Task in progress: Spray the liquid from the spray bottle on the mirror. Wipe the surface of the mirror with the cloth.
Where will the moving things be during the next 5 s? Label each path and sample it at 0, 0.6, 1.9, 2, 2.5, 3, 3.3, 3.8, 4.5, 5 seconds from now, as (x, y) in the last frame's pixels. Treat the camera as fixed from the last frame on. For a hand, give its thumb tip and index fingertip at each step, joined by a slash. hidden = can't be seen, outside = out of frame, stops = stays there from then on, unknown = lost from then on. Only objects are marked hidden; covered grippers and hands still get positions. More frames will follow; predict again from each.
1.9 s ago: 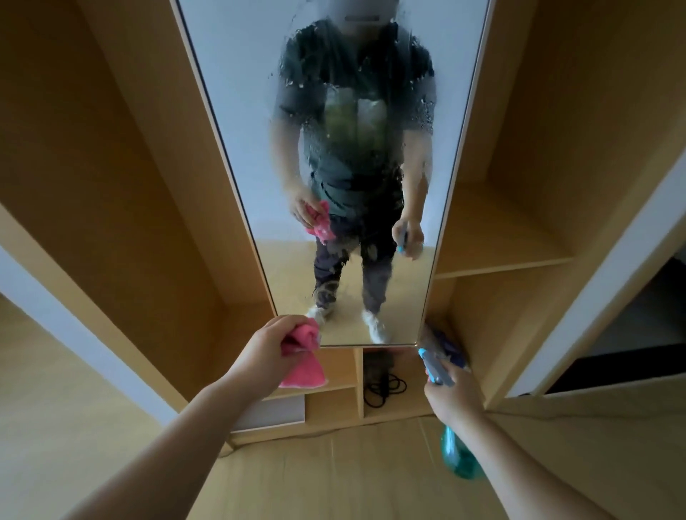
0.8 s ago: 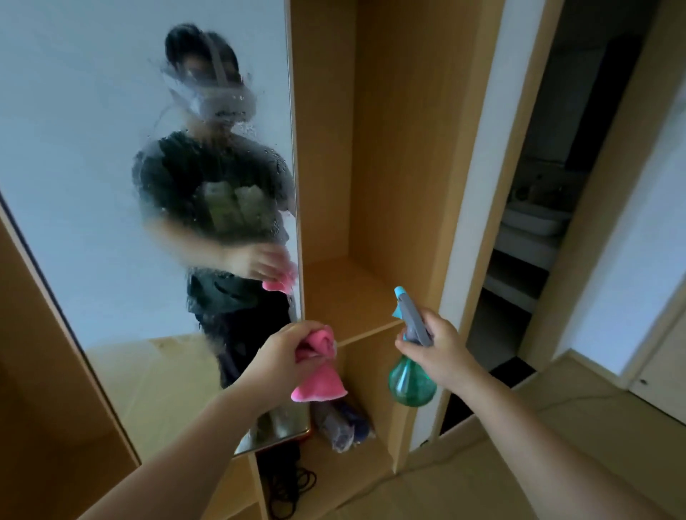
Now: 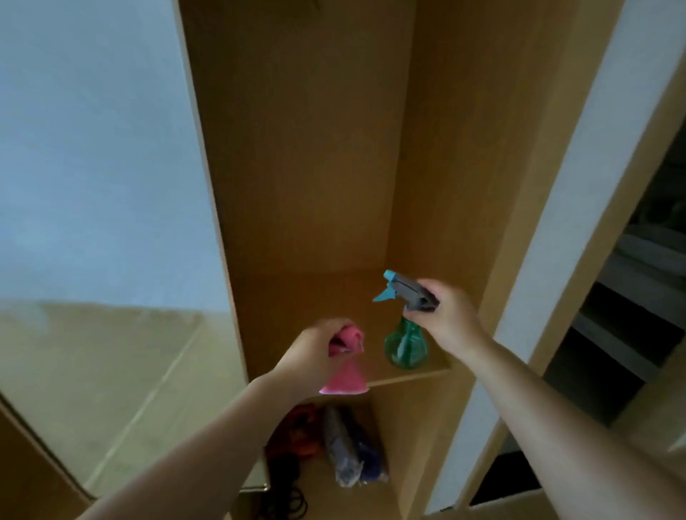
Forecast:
pink cloth: (346, 362) (337, 345) (374, 308) (375, 300) (324, 273) outside outside (19, 244) outside outside
green spray bottle: (406, 325) (381, 301) (376, 313) stops
left hand: (350, 354)/(361, 333) (334, 338)/(336, 315) (370, 306)/(365, 264) (374, 297)/(368, 252) (308, 287)/(304, 234) outside outside outside outside outside
right hand: (402, 313)/(403, 286) (377, 287)/(372, 279) (384, 294)/(367, 277) (382, 284)/(371, 269) (327, 206)/(319, 218) outside outside (94, 117)/outside (150, 61)/(109, 83) outside

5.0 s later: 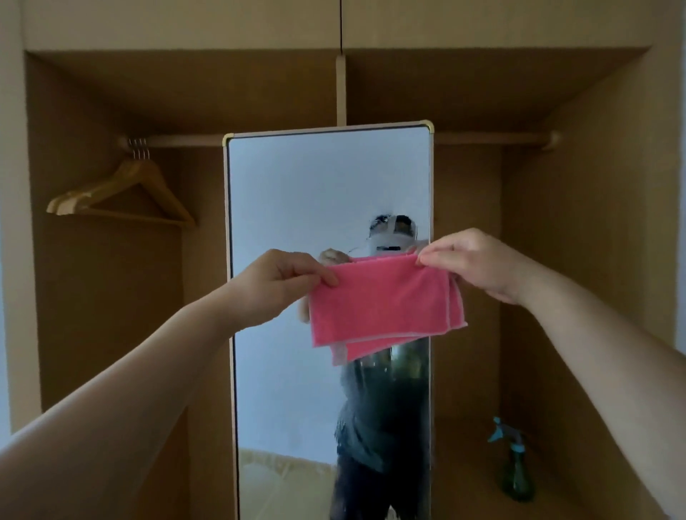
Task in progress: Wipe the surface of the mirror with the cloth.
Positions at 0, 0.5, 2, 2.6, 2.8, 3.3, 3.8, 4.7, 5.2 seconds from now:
pink cloth: (384, 302) (368, 231) (393, 205) (397, 189) (398, 195) (399, 255) (388, 222) (369, 190) (350, 255)
left hand: (316, 280)/(338, 283) (324, 224)/(326, 220) (229, 214)/(232, 208) (231, 217)/(229, 203) (230, 216)/(228, 202) (230, 217)/(229, 205) (231, 217)/(230, 205) stops
right hand: (418, 255)/(418, 277) (414, 188)/(417, 194) (373, 186)/(393, 159) (371, 167)/(390, 139) (371, 177)/(390, 150) (377, 246)/(382, 217) (363, 211)/(365, 179) (340, 183)/(347, 152) (323, 255)/(319, 223)

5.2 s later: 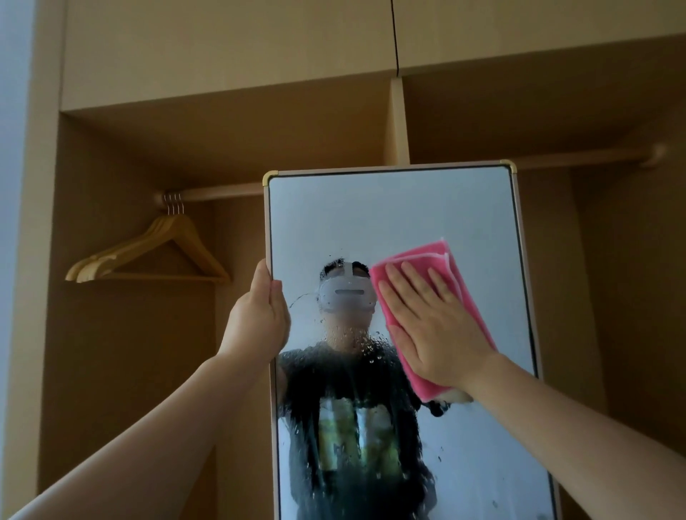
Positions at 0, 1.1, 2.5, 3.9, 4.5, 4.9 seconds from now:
pink cloth: (431, 318) (392, 223) (364, 295) (325, 335) (313, 226) (313, 254)
left hand: (274, 279)/(277, 264) (275, 297)/(269, 254) (274, 300)/(270, 254) (273, 301)/(264, 257) (268, 308)/(267, 263) (269, 308)/(270, 260)
right hand: (393, 320)/(384, 277) (356, 221)/(350, 182) (325, 291)/(320, 251) (283, 337)/(280, 288) (270, 217)/(272, 178) (267, 251)/(275, 211)

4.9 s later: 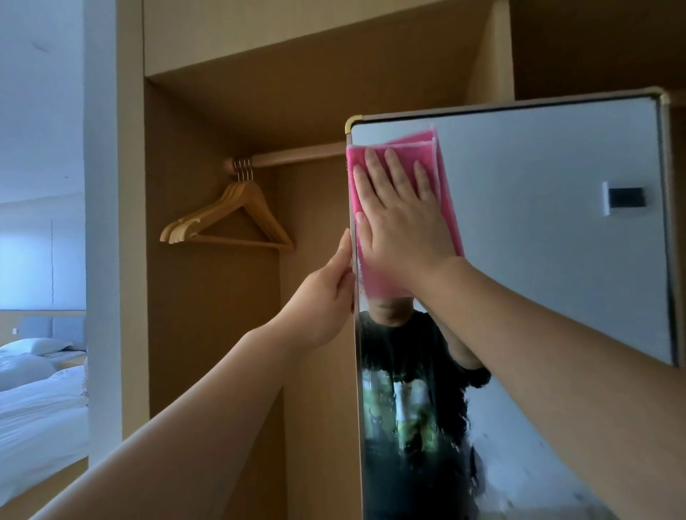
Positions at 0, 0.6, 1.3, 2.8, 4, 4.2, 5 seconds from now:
pink cloth: (403, 212) (408, 338) (409, 365) (419, 493) (470, 384) (480, 419) (500, 476)
left hand: (357, 270)/(357, 219) (354, 277)/(355, 228) (343, 367)/(363, 343) (347, 460)/(371, 424) (359, 432)/(375, 425) (358, 431)/(374, 425) (357, 429)/(370, 430)
right hand: (355, 208)/(360, 166) (361, 335)/(365, 283) (364, 371)/(367, 313) (379, 505)/(373, 439) (425, 379)/(430, 325) (435, 414)/(440, 359) (460, 472)/(457, 415)

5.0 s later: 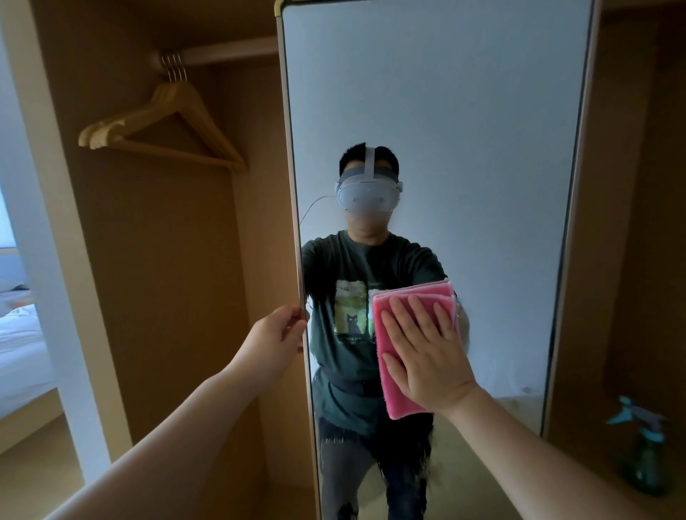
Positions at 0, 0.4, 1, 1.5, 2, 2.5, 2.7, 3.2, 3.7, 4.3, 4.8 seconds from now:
pink cloth: (417, 346) (432, 311) (458, 265) (466, 329) (471, 359) (508, 278) (523, 247) (526, 246) (528, 344) (529, 359) (527, 358)
left hand: (300, 320)/(311, 319) (301, 320)/(313, 319) (301, 320)/(311, 319) (301, 321)/(312, 318) (299, 320)/(309, 314) (300, 320)/(310, 314) (299, 320)/(310, 314) (299, 320)/(311, 318) (299, 320)/(309, 313) (298, 347)/(311, 335) (304, 384)/(322, 380)
right hand: (386, 347)/(386, 303) (401, 307)/(402, 261) (421, 258)/(431, 210) (435, 322)/(449, 279) (439, 350)/(454, 308) (473, 260)/(502, 217) (485, 230)/(516, 184) (494, 228)/(518, 193) (493, 335)/(511, 296) (490, 360)/(506, 316) (493, 351)/(511, 315)

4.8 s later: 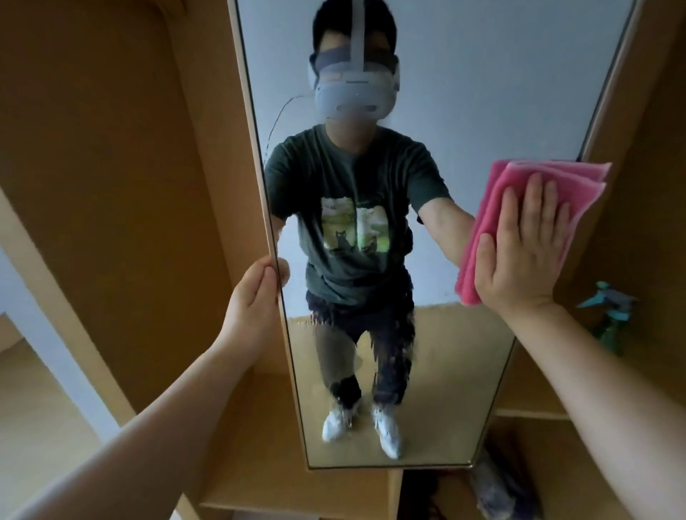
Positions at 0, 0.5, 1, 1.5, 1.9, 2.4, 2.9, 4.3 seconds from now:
pink cloth: (527, 229) (522, 240) (519, 240) (508, 283) (492, 339) (482, 342) (474, 245) (434, 362)
left hand: (270, 268)/(290, 265) (273, 301)/(295, 307) (276, 321)/(296, 346) (275, 329)/(296, 341) (278, 331)/(301, 353) (282, 333)/(293, 355) (279, 345)/(301, 357) (275, 340)/(304, 366)
right hand: (488, 225)/(517, 178) (485, 228)/(514, 180) (484, 232)/(511, 179) (476, 278)/(495, 234) (462, 335)/(477, 297) (452, 336)/(459, 298) (435, 245)/(438, 190) (404, 362)/(402, 330)

